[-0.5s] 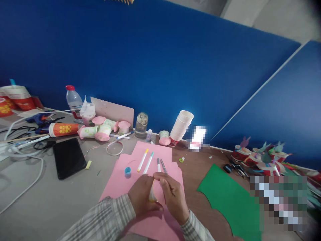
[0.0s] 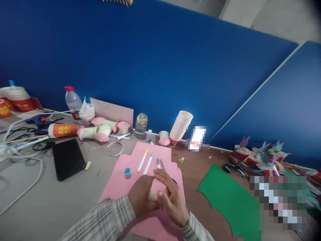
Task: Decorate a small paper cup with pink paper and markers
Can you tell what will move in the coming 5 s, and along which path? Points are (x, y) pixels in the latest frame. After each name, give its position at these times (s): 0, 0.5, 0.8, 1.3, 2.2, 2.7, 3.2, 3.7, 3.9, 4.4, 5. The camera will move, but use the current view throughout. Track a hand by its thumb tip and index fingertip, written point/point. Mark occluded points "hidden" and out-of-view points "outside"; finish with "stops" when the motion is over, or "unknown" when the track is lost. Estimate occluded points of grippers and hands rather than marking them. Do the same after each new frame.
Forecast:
small white paper cup: (152, 193) (154, 185) (136, 167) (144, 175) (150, 183) (154, 185) (156, 188) (150, 181) stops
pink paper cone: (159, 189) (155, 179) (136, 160) (147, 168) (151, 176) (155, 179) (158, 182) (150, 175) (151, 174) (151, 175) (151, 172)
white marker with green end: (148, 163) (148, 163) (148, 163) (152, 158) (173, 158) (173, 159) (175, 160) (182, 160) (185, 165) (197, 165) (199, 166)
green marker cap: (152, 155) (152, 155) (152, 155) (152, 155) (158, 156) (159, 157) (159, 157) (163, 156) (164, 162) (170, 161) (171, 160)
left hand: (161, 203)/(160, 185) (160, 195)/(155, 171) (144, 166)/(138, 155) (152, 180)/(143, 159) (156, 192)/(151, 169) (158, 189)/(155, 171) (157, 195)/(160, 173) (155, 186)/(152, 168) (158, 185)/(154, 167) (154, 194)/(148, 162) (152, 186)/(152, 169)
right hand: (159, 190)/(156, 175) (177, 171)/(167, 167) (167, 172)/(162, 170) (149, 172)/(143, 168) (177, 154)/(177, 156) (175, 159)/(177, 161) (176, 159)/(178, 161) (182, 159)/(184, 160) (184, 164)/(185, 163) (190, 164)/(190, 164) (191, 163)/(191, 164)

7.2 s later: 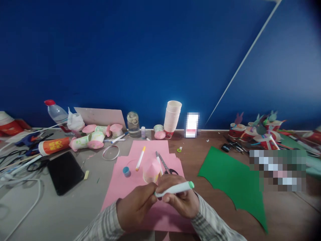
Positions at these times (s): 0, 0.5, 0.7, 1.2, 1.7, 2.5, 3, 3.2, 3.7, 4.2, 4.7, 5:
white marker with green end: (175, 189) (181, 202) (182, 210) (179, 193) (184, 192) (187, 201) (255, 166) (207, 162) (174, 170) (169, 172) (169, 181) (164, 185)
green marker cap: hidden (156, 206) (156, 213) (157, 199) (159, 197) (158, 208) (139, 198) (136, 179) hidden hidden hidden hidden
left hand: (157, 197)/(160, 202) (159, 208)/(156, 220) (157, 213)/(157, 224) (158, 202)/(161, 213) (161, 202)/(160, 209) (162, 210)/(158, 221) (134, 195)/(142, 208) (137, 179)/(139, 183) (158, 185)/(144, 156) (159, 181)/(147, 158) stops
right hand: (161, 196)/(155, 192) (166, 210)/(160, 205) (167, 220)/(159, 212) (168, 206)/(158, 200) (175, 198)/(164, 194) (174, 196)/(165, 196) (277, 194)/(264, 185) (200, 158)/(197, 148) (169, 171)/(165, 159) (161, 174)/(159, 161) (167, 184)/(159, 170) (161, 189)/(155, 174)

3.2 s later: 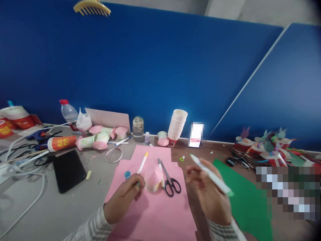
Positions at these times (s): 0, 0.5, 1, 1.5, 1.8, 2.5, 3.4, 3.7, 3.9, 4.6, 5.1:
white marker with green end: (212, 175) (178, 179) (171, 181) (171, 190) (166, 194) (172, 195) (173, 198) (174, 197) (172, 195) (170, 194) (170, 196)
left hand: (139, 184)/(141, 188) (159, 193)/(147, 162) (160, 189)/(150, 164) (160, 187)/(151, 166) (159, 187)/(152, 165) (159, 185)/(154, 166) stops
right hand: (205, 170)/(202, 160) (172, 180)/(168, 167) (163, 182)/(162, 168) (169, 194)/(162, 178) (163, 198)/(158, 182) (168, 196)/(162, 186) (166, 191)/(161, 190) (167, 191)/(163, 189) (165, 190)/(162, 187) (162, 189)/(159, 185) (162, 190)/(159, 186)

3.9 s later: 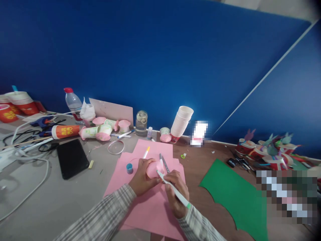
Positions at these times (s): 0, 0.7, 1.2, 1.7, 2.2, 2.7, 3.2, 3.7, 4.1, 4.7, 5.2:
white marker with green end: (174, 189) (171, 188) (171, 190) (173, 191) (173, 192) (174, 196) (169, 198) (172, 198) (170, 196) (170, 197) (173, 196)
right hand: (167, 184)/(164, 180) (164, 182)/(161, 178) (164, 184)/(161, 180) (166, 184)/(162, 181) (166, 184)/(162, 182) (166, 188)/(162, 186) (160, 191)/(159, 187) (165, 188)/(163, 188) (163, 187)/(161, 185) (163, 188)/(160, 188) (164, 187)/(163, 186)

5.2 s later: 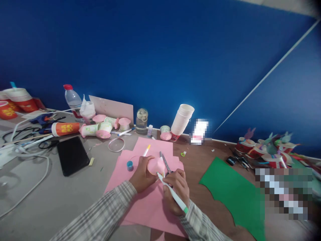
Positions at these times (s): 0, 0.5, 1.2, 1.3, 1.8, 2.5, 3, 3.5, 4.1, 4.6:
white marker with green end: (173, 193) (175, 191) (176, 188) (176, 188) (171, 196) (180, 187) (176, 191) (178, 178) (177, 178) (173, 186)
right hand: (165, 184)/(163, 183) (167, 182)/(165, 181) (169, 178)/(167, 177) (169, 179)/(167, 178) (164, 186)/(162, 184) (173, 182)/(169, 171) (170, 179)/(167, 175) (172, 171)/(171, 165) (167, 174)/(172, 164) (167, 178)/(166, 176)

